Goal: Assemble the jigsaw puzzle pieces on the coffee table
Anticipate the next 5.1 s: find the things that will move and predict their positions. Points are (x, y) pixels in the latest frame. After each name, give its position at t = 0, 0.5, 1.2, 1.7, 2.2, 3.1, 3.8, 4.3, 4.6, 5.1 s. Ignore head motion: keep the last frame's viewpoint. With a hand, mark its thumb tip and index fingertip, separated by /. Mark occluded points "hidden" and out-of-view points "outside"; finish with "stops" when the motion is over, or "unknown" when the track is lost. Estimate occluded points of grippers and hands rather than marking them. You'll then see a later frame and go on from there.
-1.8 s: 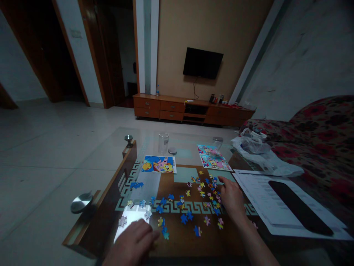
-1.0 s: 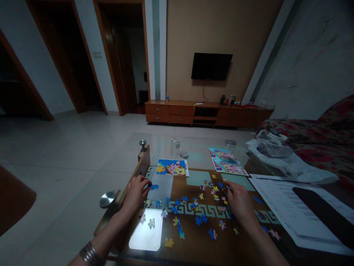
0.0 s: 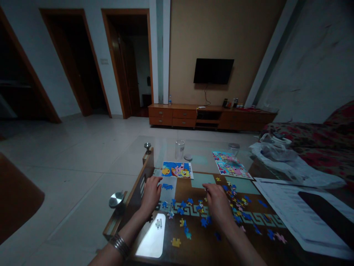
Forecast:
left hand: (159, 185)/(163, 180) (160, 192)/(165, 185) (160, 196)/(168, 189) (160, 196)/(167, 189) (164, 196)/(171, 190) (165, 196)/(171, 190) (165, 196)/(171, 191) (167, 196)/(171, 189) (168, 198)/(172, 191) (167, 198)/(170, 192)
right hand: (211, 193)/(201, 186) (178, 191)/(172, 187) (174, 189)/(171, 187) (179, 188)/(173, 185) (179, 189)/(171, 186) (181, 188)/(173, 186) (182, 189)/(175, 187) (183, 189)/(175, 187) (182, 189)/(175, 187) (179, 193)/(175, 190)

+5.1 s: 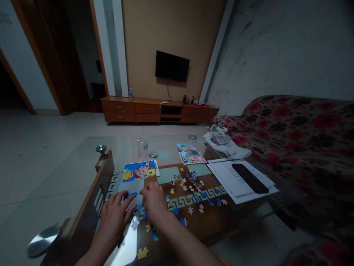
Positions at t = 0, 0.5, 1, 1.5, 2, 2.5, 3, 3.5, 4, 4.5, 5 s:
left hand: (131, 204)/(134, 197) (127, 201)/(127, 194) (124, 199)/(124, 195) (124, 200)/(125, 195) (127, 198)/(126, 194) (112, 192)/(116, 189) (105, 192)/(113, 189) (107, 192)/(114, 190) (108, 192)/(115, 191) (138, 197)/(140, 190) (169, 208)/(175, 200)
right hand: (144, 194)/(140, 193) (152, 199)/(147, 197) (170, 227)/(164, 227) (211, 219)/(202, 207) (206, 221)/(196, 210) (205, 216)/(198, 207) (201, 210)/(195, 202) (186, 220)/(173, 204) (186, 226)/(168, 212) (186, 194)/(176, 190) (182, 194)/(177, 197)

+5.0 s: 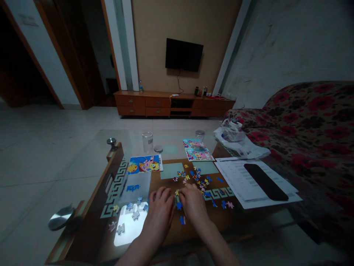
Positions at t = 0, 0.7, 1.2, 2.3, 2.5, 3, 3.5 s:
right hand: (183, 192)/(178, 194) (198, 181)/(189, 172) (187, 193)/(176, 184) (193, 185)/(184, 176) (197, 179)/(189, 175) (186, 185)/(180, 183) (207, 179)/(200, 171)

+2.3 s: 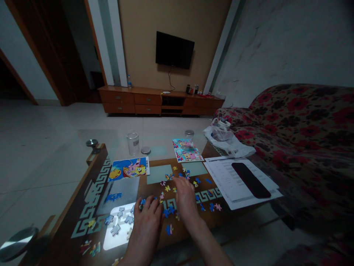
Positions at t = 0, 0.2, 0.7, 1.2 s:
right hand: (181, 189)/(172, 179) (185, 182)/(178, 177) (174, 190)/(167, 187) (195, 181)/(189, 173)

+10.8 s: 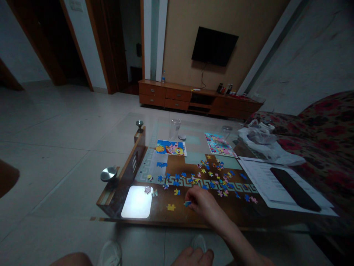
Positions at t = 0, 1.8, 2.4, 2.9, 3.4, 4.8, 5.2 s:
blue puzzle piece: hidden hidden hidden hidden hidden (167, 175) (167, 164)
right hand: (194, 205)/(187, 203) (163, 190)/(159, 190) (164, 194)/(161, 192) (180, 179)/(176, 181) (181, 179)/(177, 180) (169, 175)/(169, 173) (172, 165)/(172, 163)

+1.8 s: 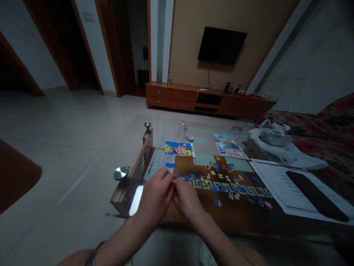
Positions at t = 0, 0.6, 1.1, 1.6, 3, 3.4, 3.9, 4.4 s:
blue puzzle piece: hidden hidden hidden hidden (176, 176) (176, 166) stops
left hand: (171, 185)/(177, 185) (153, 189)/(158, 188) (155, 181)/(159, 179) (160, 180)/(163, 179) (166, 179)/(169, 178) (173, 174)/(174, 167) stops
right hand: (172, 191)/(169, 191) (174, 194)/(170, 193) (189, 180)/(185, 182) (191, 181)/(187, 181) (178, 176)/(178, 174) (181, 166)/(180, 164) (179, 167)/(176, 164) (179, 168)/(176, 165)

